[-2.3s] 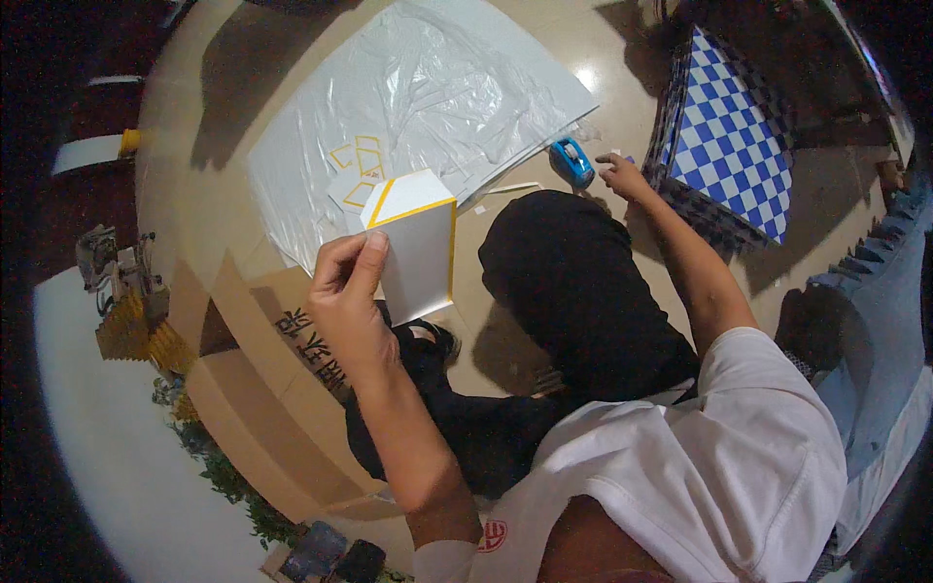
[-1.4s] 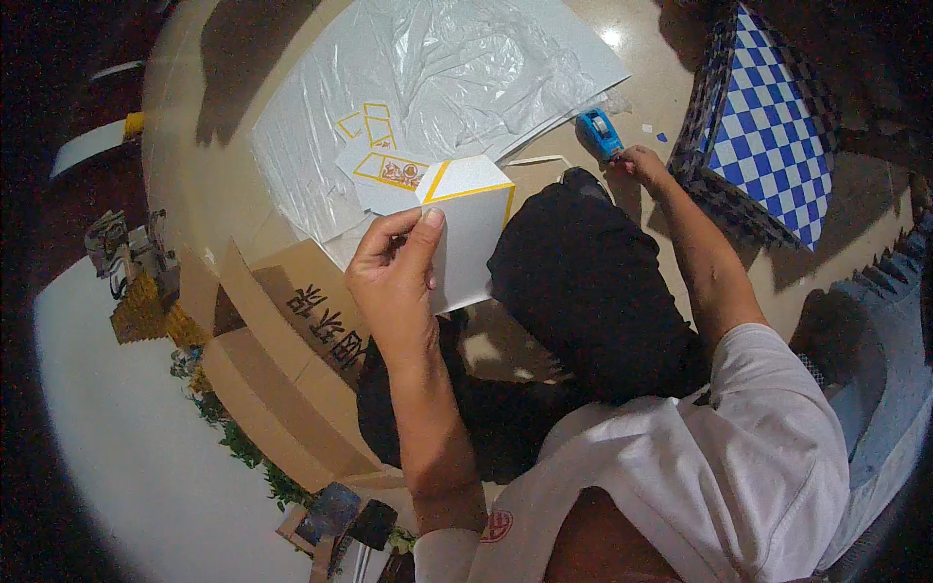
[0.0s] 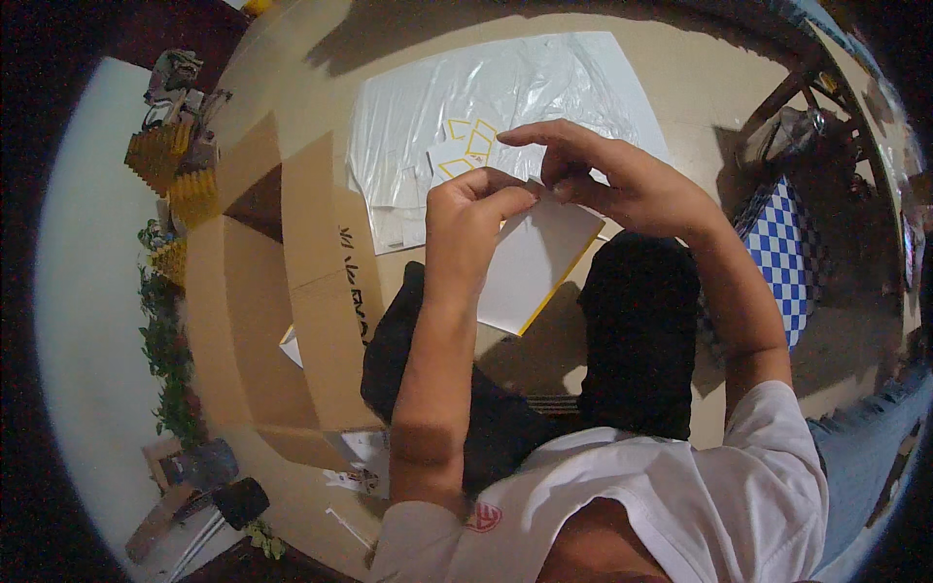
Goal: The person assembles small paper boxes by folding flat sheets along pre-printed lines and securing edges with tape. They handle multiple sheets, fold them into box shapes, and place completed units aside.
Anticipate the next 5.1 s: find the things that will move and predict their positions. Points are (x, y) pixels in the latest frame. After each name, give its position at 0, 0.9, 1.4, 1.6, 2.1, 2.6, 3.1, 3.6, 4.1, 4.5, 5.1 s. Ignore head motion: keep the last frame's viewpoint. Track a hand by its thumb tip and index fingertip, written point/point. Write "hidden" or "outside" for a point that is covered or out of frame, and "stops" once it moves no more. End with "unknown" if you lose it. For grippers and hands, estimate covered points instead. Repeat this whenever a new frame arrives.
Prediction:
white paper box with yellow trim: (536, 259) (517, 274) (526, 235) (487, 201) (454, 189) (466, 129) (447, 143) (458, 149) (459, 155) (449, 153) (454, 172)
left hand: (526, 192)/(530, 193) (530, 219)/(529, 214) (496, 174)/(494, 171) (420, 146)/(421, 149) (370, 161)/(383, 149) (513, 152)/(514, 137) (509, 159)/(496, 140) (504, 166)/(498, 152) (506, 163)/(502, 152) (501, 162)/(505, 152) (479, 154)/(513, 150)
right hand: (565, 198)/(510, 140) (548, 221)/(521, 169) (563, 148)/(545, 138) (573, 135)/(560, 114) (530, 208)/(505, 161) (568, 156)/(557, 104) (572, 156)/(556, 105) (556, 185)/(540, 107) (540, 191)/(545, 111) (562, 160)/(556, 125) (563, 153)/(565, 137)

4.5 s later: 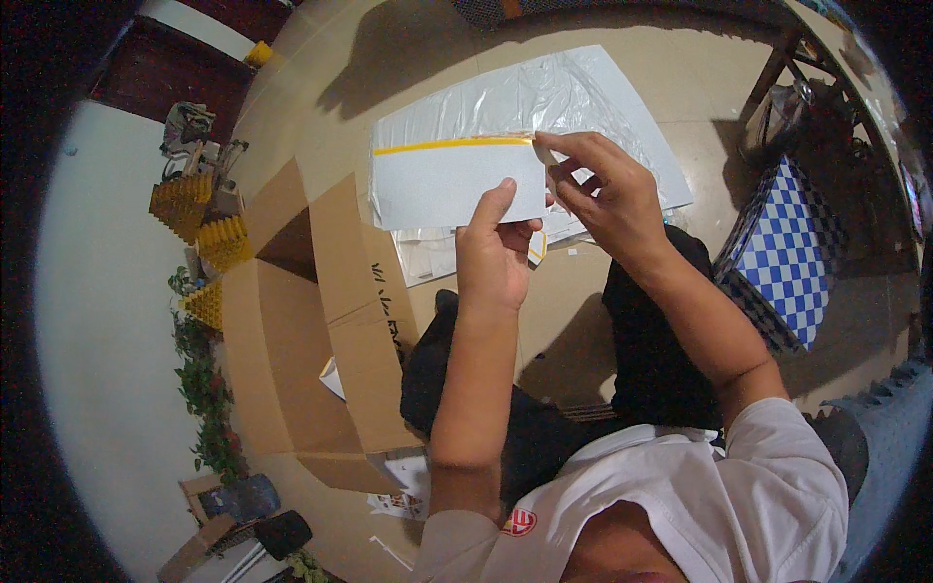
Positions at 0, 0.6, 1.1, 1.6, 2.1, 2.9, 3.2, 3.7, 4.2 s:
white paper box with yellow trim: (461, 182) (467, 198) (490, 207) (537, 103) (515, 133) (575, 133) (568, 136) (568, 141) (544, 129)
left hand: (507, 184)/(510, 175) (487, 180)/(518, 173) (581, 206)/(585, 209) (514, 195)/(501, 178) (523, 203)/(495, 177) (520, 202)/(492, 164) (531, 208)/(500, 168) (519, 205)/(495, 174) (522, 198)/(519, 176)
right hand: (560, 175)/(549, 145) (560, 169)/(558, 154) (572, 190)/(565, 175) (566, 168)/(563, 162) (549, 202)/(548, 181) (559, 188)/(563, 170) (567, 193)/(564, 177) (558, 201)/(565, 175) (555, 192)/(550, 185)

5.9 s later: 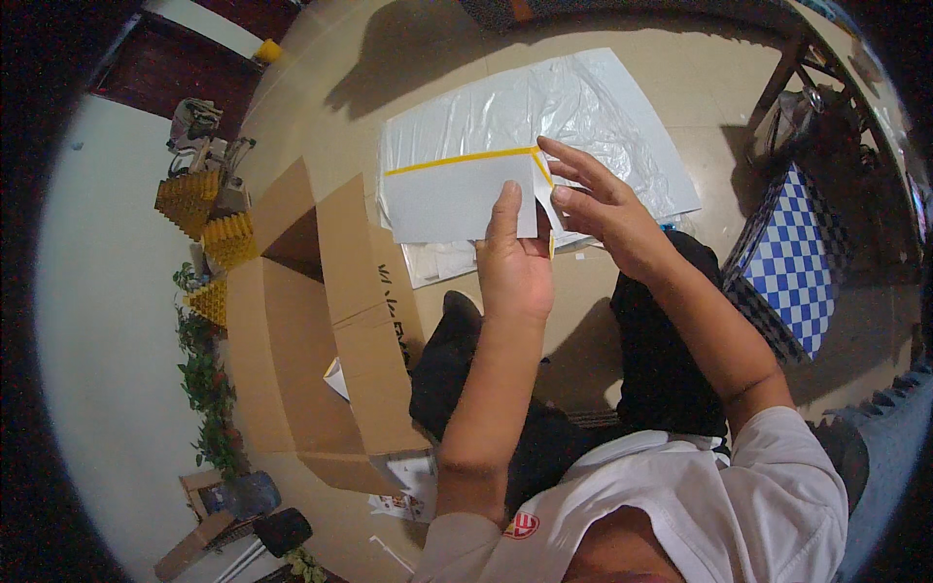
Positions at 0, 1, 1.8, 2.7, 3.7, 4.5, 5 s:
white paper box with yellow trim: (471, 195) (485, 199) (497, 193) (515, 185) (520, 187) (509, 182) (527, 193)
left hand: (509, 188)/(504, 176) (533, 186)/(533, 178) (560, 203)/(549, 187) (571, 210)/(572, 220) (593, 210)/(591, 211) (562, 198)/(560, 201) (562, 212)/(554, 216)
right hand: (561, 189)/(549, 147) (566, 187)/(557, 147) (578, 157)/(570, 134) (580, 149)/(562, 141) (612, 139)/(572, 142) (582, 175)/(570, 144) (675, 229)/(676, 220)

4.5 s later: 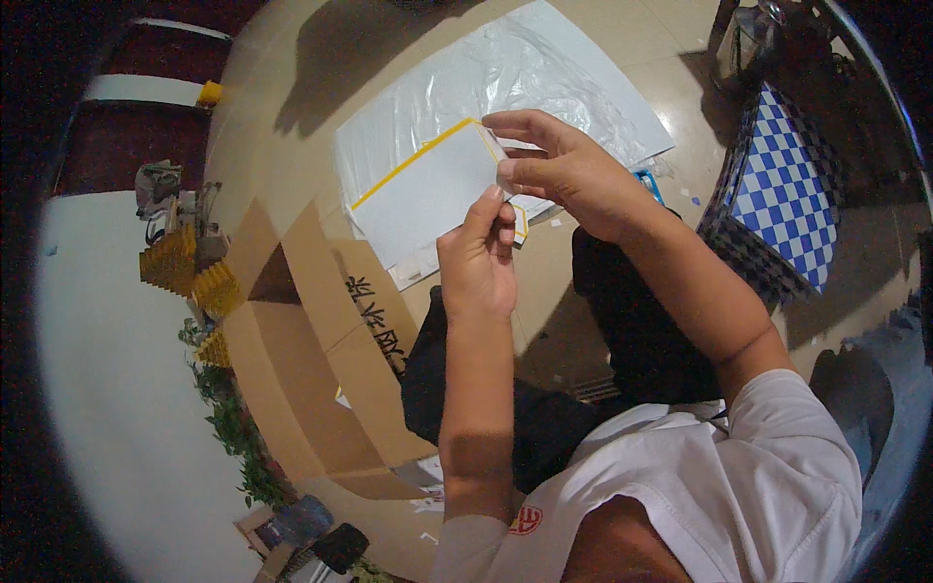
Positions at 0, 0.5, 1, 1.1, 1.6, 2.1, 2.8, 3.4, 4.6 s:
white paper box with yellow trim: (430, 191) (460, 191) (492, 188) (495, 190) (499, 190) (484, 191) (420, 200) (421, 214) (517, 186)
left hand: (492, 191)/(494, 193) (503, 201)/(497, 206) (531, 199)/(525, 204) (535, 200)/(529, 205) (538, 198)/(530, 205) (523, 196)/(517, 202) (503, 185)/(493, 183) (512, 197)/(487, 183) (536, 216)/(530, 210)
right hand: (504, 162)/(489, 128) (649, 175)/(647, 165) (657, 208)/(660, 203) (655, 208)/(658, 205) (658, 214)/(658, 218) (654, 237)/(657, 239) (513, 171)/(487, 106) (511, 179)/(498, 128) (658, 210)/(659, 204)

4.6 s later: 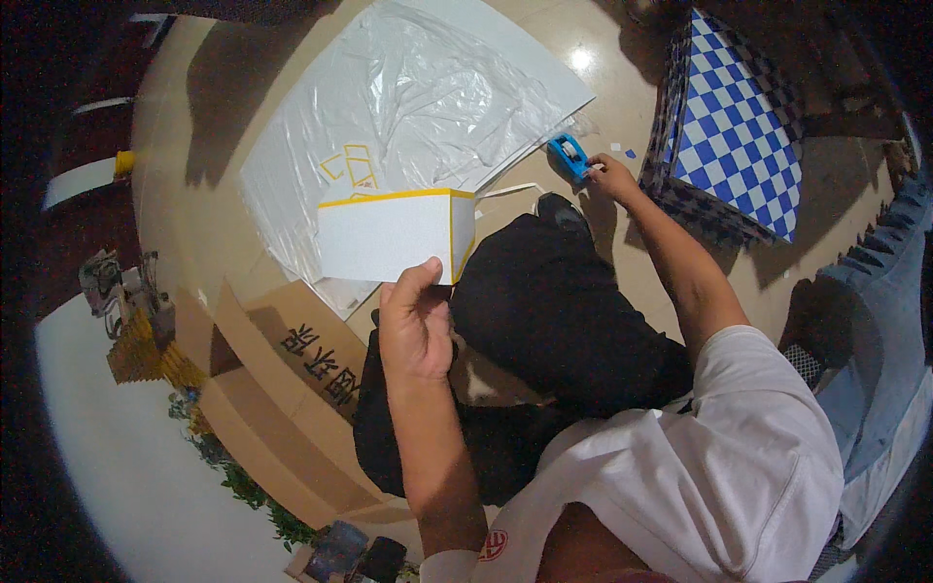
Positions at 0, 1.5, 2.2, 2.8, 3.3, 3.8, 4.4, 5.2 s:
white paper box with yellow trim: (395, 236) (375, 239) (275, 326) (236, 428) (238, 422) (238, 404) (250, 358) (250, 360)
left hand: (425, 269)/(420, 257) (394, 261)/(394, 252) (321, 313)/(353, 320) (245, 387)/(311, 397) (249, 375)/(307, 381) (266, 361)/(318, 374) (303, 354)/(320, 359) (349, 363)/(340, 342)
right hand: (588, 170)/(589, 163) (550, 172)/(552, 170) (394, 300)/(390, 278) (332, 396)/(327, 391) (328, 404)/(324, 386) (313, 397)/(304, 377) (285, 330)/(261, 314) (319, 299)/(268, 230)

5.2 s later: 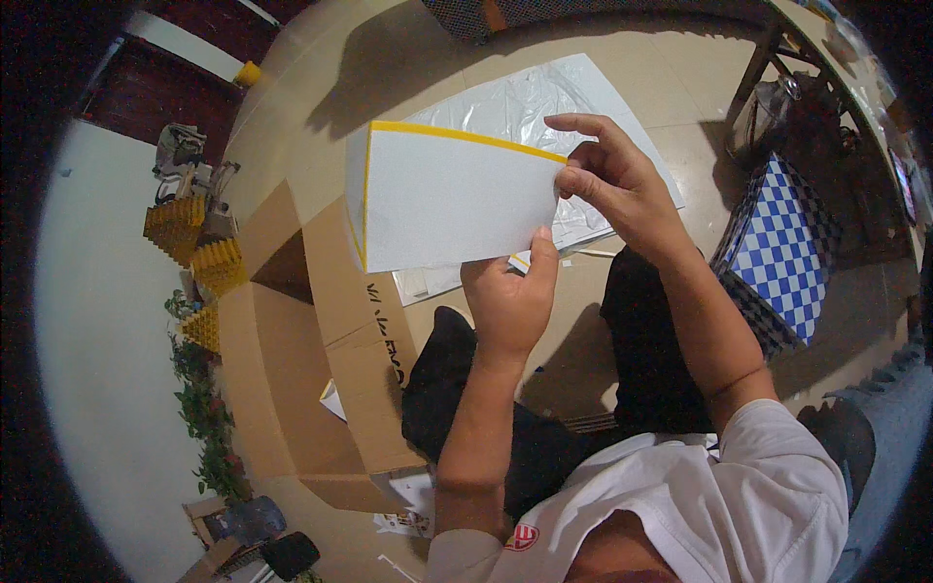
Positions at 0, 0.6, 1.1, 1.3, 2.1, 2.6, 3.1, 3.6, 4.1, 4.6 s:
white paper box with yellow trim: (455, 197) (459, 185) (494, 185) (506, 181) (516, 211) (519, 221) (528, 211) (572, 269) (564, 291) (502, 246)
left hand: (543, 234)/(533, 225) (518, 228)/(509, 195) (476, 229)/(492, 194) (496, 224)/(492, 205) (502, 201)/(480, 178) (509, 204)/(502, 170) (533, 223)/(501, 154) (515, 240)/(443, 160) (503, 220)/(494, 184) (416, 218)/(421, 207)
right hand: (563, 177)/(553, 127) (549, 179)/(529, 153) (562, 169)/(543, 164) (564, 160)/(552, 156) (538, 200)/(528, 182) (530, 205)/(525, 216) (528, 197)/(520, 191) (534, 208)/(519, 190) (528, 203)/(519, 188) (569, 240)/(561, 226)

